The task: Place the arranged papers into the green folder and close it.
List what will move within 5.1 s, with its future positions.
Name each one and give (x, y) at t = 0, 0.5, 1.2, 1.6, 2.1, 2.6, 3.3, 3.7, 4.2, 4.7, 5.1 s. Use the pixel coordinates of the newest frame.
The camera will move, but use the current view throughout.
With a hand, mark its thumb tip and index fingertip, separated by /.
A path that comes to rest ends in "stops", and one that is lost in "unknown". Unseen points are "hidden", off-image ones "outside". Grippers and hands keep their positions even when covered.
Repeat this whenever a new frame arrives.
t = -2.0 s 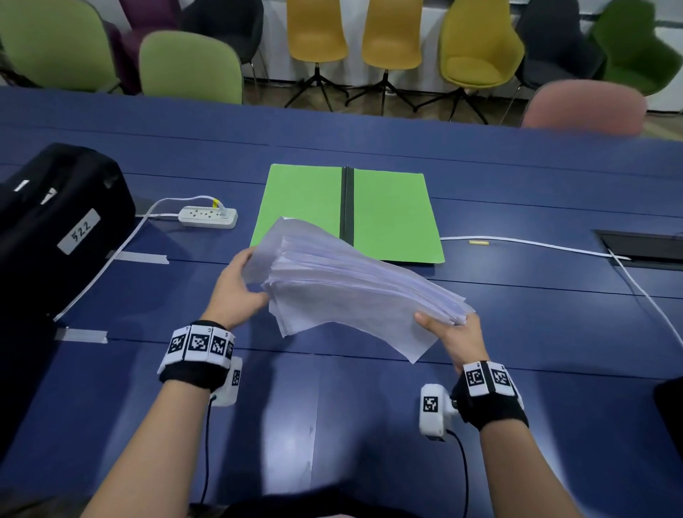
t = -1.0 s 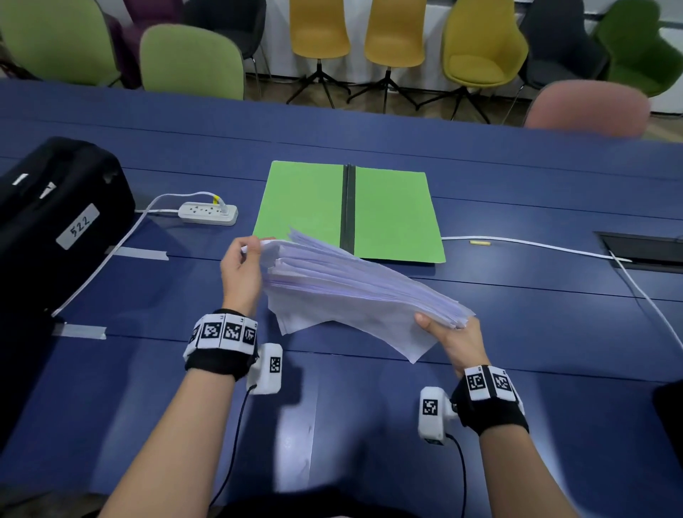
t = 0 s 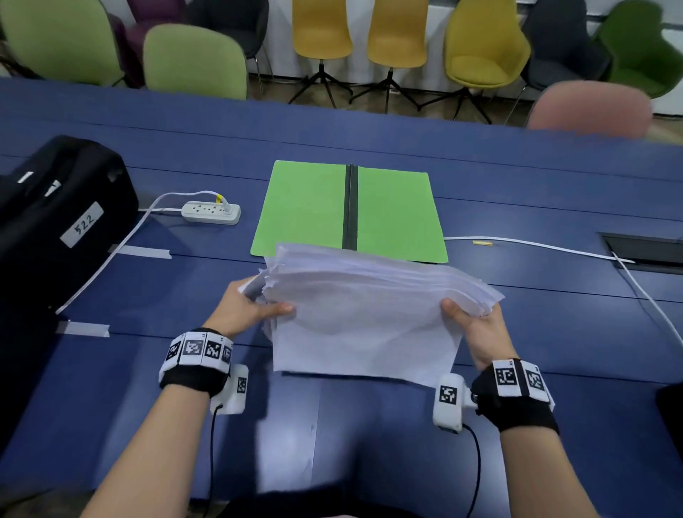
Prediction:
stack of white papers: (368, 314) (371, 316) (376, 287) (375, 300) (373, 301) (368, 307) (368, 306) (356, 306) (354, 297) (371, 268) (366, 287)
left hand: (297, 312)/(287, 275) (305, 329)/(308, 304) (320, 292)/(317, 280) (315, 255)/(302, 264) (312, 253)/(298, 256) (302, 258)/(293, 266) (315, 256)/(306, 267) (291, 289)/(295, 279) (326, 261)/(316, 258) (325, 252)/(322, 239) (325, 233)/(323, 256)
right hand: (444, 300)/(448, 285) (424, 318)/(431, 302) (428, 313)/(437, 299) (458, 281)/(445, 290) (455, 293)/(450, 309) (451, 298)/(442, 310) (426, 305)/(427, 305) (412, 313)/(413, 305) (394, 301)/(409, 319) (401, 294)/(401, 281) (426, 257)/(410, 269)

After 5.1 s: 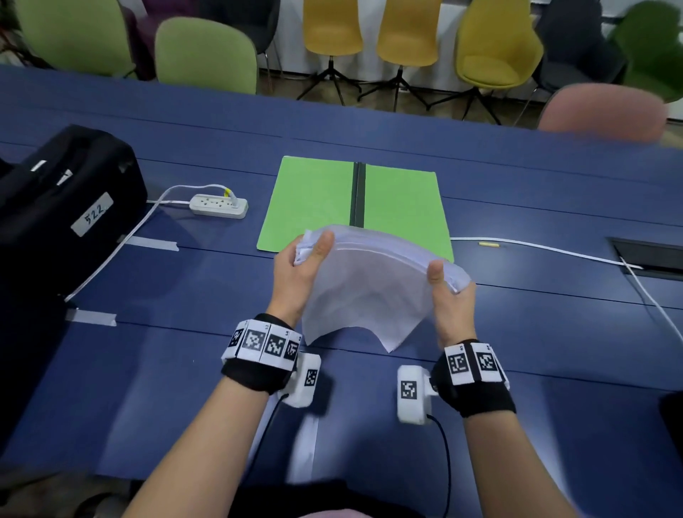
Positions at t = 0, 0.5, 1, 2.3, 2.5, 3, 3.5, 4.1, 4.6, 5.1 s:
stack of white papers: (374, 283) (372, 288) (372, 292) (374, 292) (364, 290) (371, 315) (361, 263) (370, 314) (371, 303) (362, 290)
left hand: (335, 229)/(331, 251) (331, 227)/(327, 248) (333, 226)/(326, 231) (338, 249)/(340, 249) (339, 235)/(347, 240) (310, 285)/(302, 289) (297, 263)/(286, 253) (302, 270)/(295, 281) (320, 260)/(311, 272) (314, 263)/(308, 263)
right hand: (435, 255)/(417, 267) (432, 259)/(421, 273) (430, 258)/(416, 264) (447, 246)/(414, 262) (394, 273)/(399, 261) (425, 283)/(413, 286) (433, 276)/(430, 276) (439, 290)/(431, 297) (422, 303)/(424, 290) (413, 291)/(414, 294)

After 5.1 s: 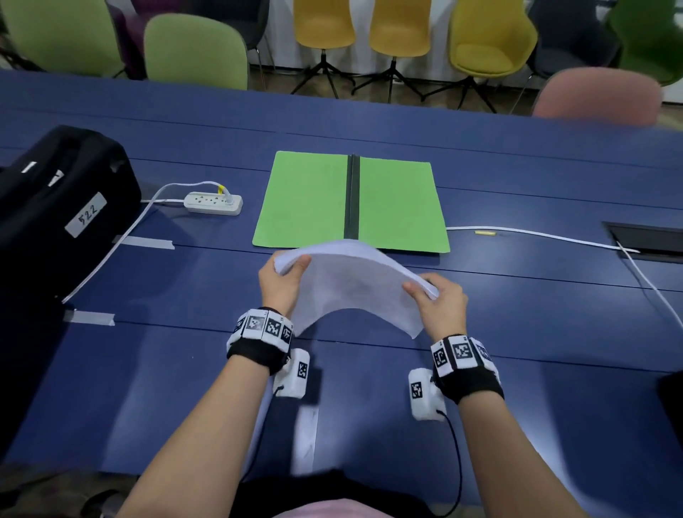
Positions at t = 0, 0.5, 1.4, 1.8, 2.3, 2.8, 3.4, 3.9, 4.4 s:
stack of white papers: (356, 281) (356, 276) (365, 280) (365, 284) (363, 285) (363, 281) (372, 278) (366, 276) (375, 285)
left hand: (308, 256)/(301, 256) (353, 234)/(324, 242) (325, 217)/(321, 240) (321, 219)/(317, 239) (341, 239)/(334, 241) (340, 231)/(342, 243) (350, 248)/(348, 243) (339, 273)/(337, 266) (345, 297)/(346, 287)
right hand: (407, 280)/(408, 283) (403, 260)/(403, 270) (427, 229)/(408, 249) (426, 246)/(407, 243) (401, 260)/(400, 258) (399, 263)/(405, 266) (411, 251)/(409, 252) (386, 281)/(399, 276) (393, 299)/(410, 297)

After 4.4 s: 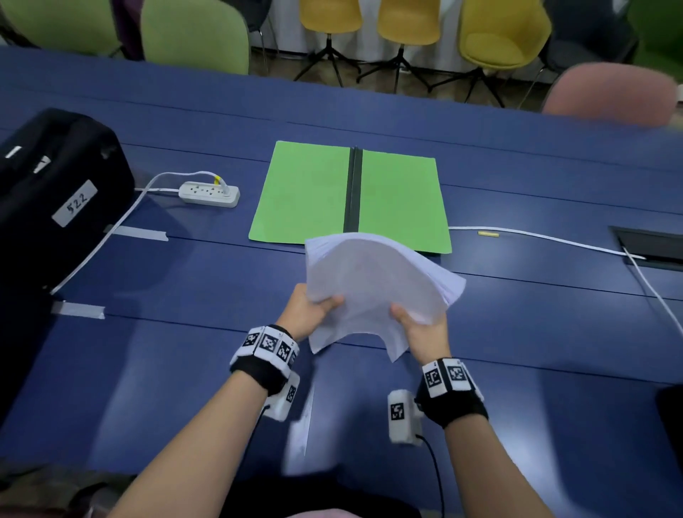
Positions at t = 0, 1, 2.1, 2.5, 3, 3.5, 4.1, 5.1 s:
stack of white papers: (374, 288) (398, 308) (401, 307) (393, 344) (383, 346) (374, 339) (378, 351) (367, 360)
green folder: (352, 197) (352, 197) (322, 281) (320, 312) (312, 341) (308, 342) (313, 346) (312, 377)
left hand: (342, 299)/(343, 290) (310, 287)/(314, 282) (307, 343)/(301, 317) (314, 374)/(301, 323) (250, 354)/(201, 339) (227, 351)/(189, 322) (232, 354)/(196, 327) (308, 338)/(320, 315)
right hand: (391, 303)/(409, 301) (415, 327)/(416, 326) (424, 324)/(430, 320) (423, 364)/(427, 356) (412, 357)/(428, 352) (400, 347)/(419, 345) (412, 364)/(424, 367) (363, 299)/(369, 294)

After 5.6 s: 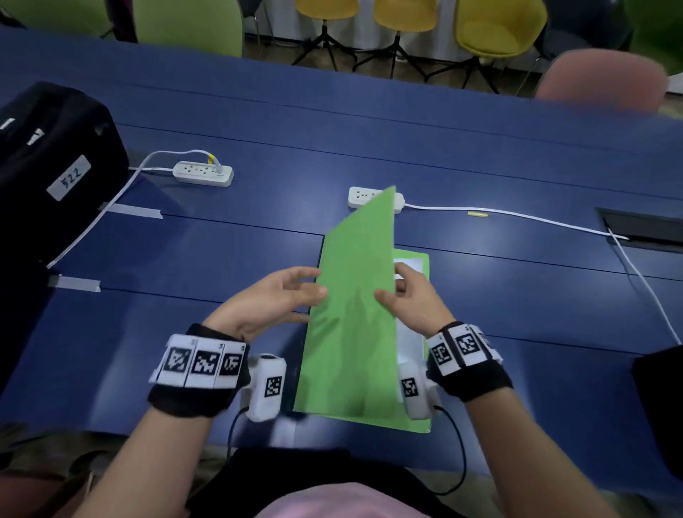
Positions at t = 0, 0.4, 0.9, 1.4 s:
green folder: (357, 326) (377, 332) (361, 327) (324, 318)
left hand: (327, 292)/(324, 274) (332, 323)/(307, 311) (321, 323)/(310, 321) (279, 314)/(262, 308)
right hand: (372, 293)/(375, 276) (425, 334)/(438, 326) (413, 350)/(411, 351) (378, 339)/(379, 331)

